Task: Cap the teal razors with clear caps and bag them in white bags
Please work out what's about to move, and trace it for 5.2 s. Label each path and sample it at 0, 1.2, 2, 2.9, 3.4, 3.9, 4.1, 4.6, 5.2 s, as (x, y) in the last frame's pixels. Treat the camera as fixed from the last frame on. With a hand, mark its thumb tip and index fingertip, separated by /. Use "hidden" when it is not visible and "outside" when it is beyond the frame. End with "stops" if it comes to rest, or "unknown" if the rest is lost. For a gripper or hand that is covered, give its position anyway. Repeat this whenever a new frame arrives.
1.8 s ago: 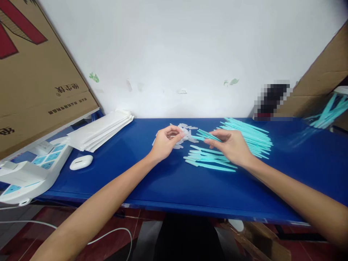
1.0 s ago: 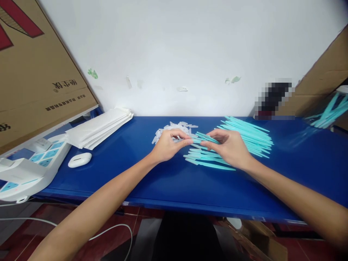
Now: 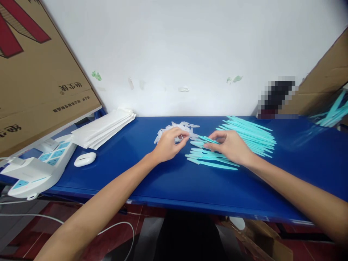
teal razor: hidden hidden hidden hidden hidden (215, 129) (211, 132) (212, 133) (206, 139)
teal razor: hidden hidden hidden hidden (214, 131) (221, 126) (217, 129) (216, 131) (210, 137)
left hand: (188, 139)/(190, 138) (192, 139)/(192, 137) (188, 137)/(191, 136) (194, 148)/(197, 131) (182, 139)/(184, 138) (181, 145)/(183, 147) (182, 145)/(183, 146) (183, 142)/(183, 143) (189, 139)/(188, 138)
right hand: (200, 146)/(209, 145) (201, 143)/(209, 146) (201, 144)/(210, 146) (202, 145)/(208, 148) (211, 134)/(218, 143) (219, 131)/(226, 138) (216, 133)/(220, 141) (217, 134)/(220, 139) (210, 139)/(215, 145)

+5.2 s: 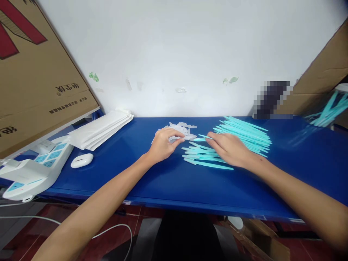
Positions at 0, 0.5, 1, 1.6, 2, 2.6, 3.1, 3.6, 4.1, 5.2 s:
teal razor: (207, 137) (207, 137) (205, 140) (205, 140) (209, 135) (202, 137) (202, 136) (200, 142) hidden hidden
clear razor cap: (184, 138) (189, 139) (192, 143) hidden hidden hidden hidden hidden hidden hidden
clear razor cap: hidden hidden hidden hidden (181, 136) (191, 135) (194, 137) (192, 142) hidden hidden
left hand: (186, 139)/(185, 139) (188, 142)/(189, 139) (190, 145)/(192, 143) (174, 148)/(174, 147) (182, 138)/(183, 139) (190, 137)/(185, 135) (191, 138)/(187, 138) (190, 143)/(190, 141) (182, 140)/(186, 139) (165, 127)/(165, 132)
right hand: (207, 139)/(212, 146) (206, 139)/(212, 146) (203, 142)/(209, 148) (207, 142)/(213, 149) (207, 138)/(210, 145) (204, 140)/(202, 137) (205, 138)/(201, 137) (199, 150)/(196, 139) (201, 166)/(199, 145) (214, 158)/(207, 155)

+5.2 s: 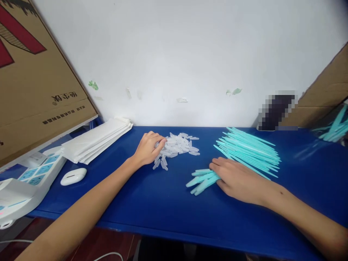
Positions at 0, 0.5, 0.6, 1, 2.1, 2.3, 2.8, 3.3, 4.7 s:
bunch of capped teal razors: (212, 178) (209, 177) (208, 177) (206, 177) (239, 153) (248, 148) (241, 147) (242, 143) (213, 131)
white padded bag: (96, 138) (96, 137) (97, 138) (103, 138) (164, 133) (163, 134) (161, 133) (163, 134) (176, 151)
left hand: (165, 140)/(165, 144) (122, 121)/(114, 112) (116, 124)/(106, 116) (120, 132)/(109, 123) (168, 143)/(169, 118) (169, 144)/(170, 118) (169, 142)/(165, 114) (170, 142)/(168, 115) (185, 154)/(188, 129)

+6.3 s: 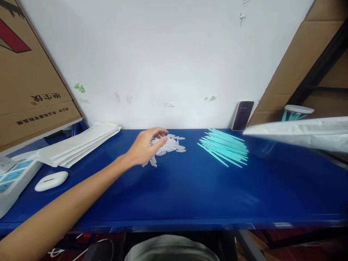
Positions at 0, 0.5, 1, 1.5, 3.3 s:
left hand: (168, 137)/(169, 135) (136, 134)/(135, 133) (134, 134)/(134, 134) (143, 140)/(144, 139) (144, 142)/(147, 144)

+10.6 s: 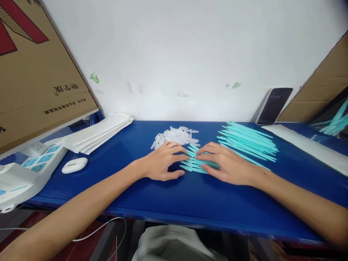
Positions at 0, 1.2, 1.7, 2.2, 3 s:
right hand: (201, 166)/(195, 164) (207, 158)/(196, 156) (210, 156)/(200, 155) (201, 176)/(194, 169) (206, 156)/(202, 156)

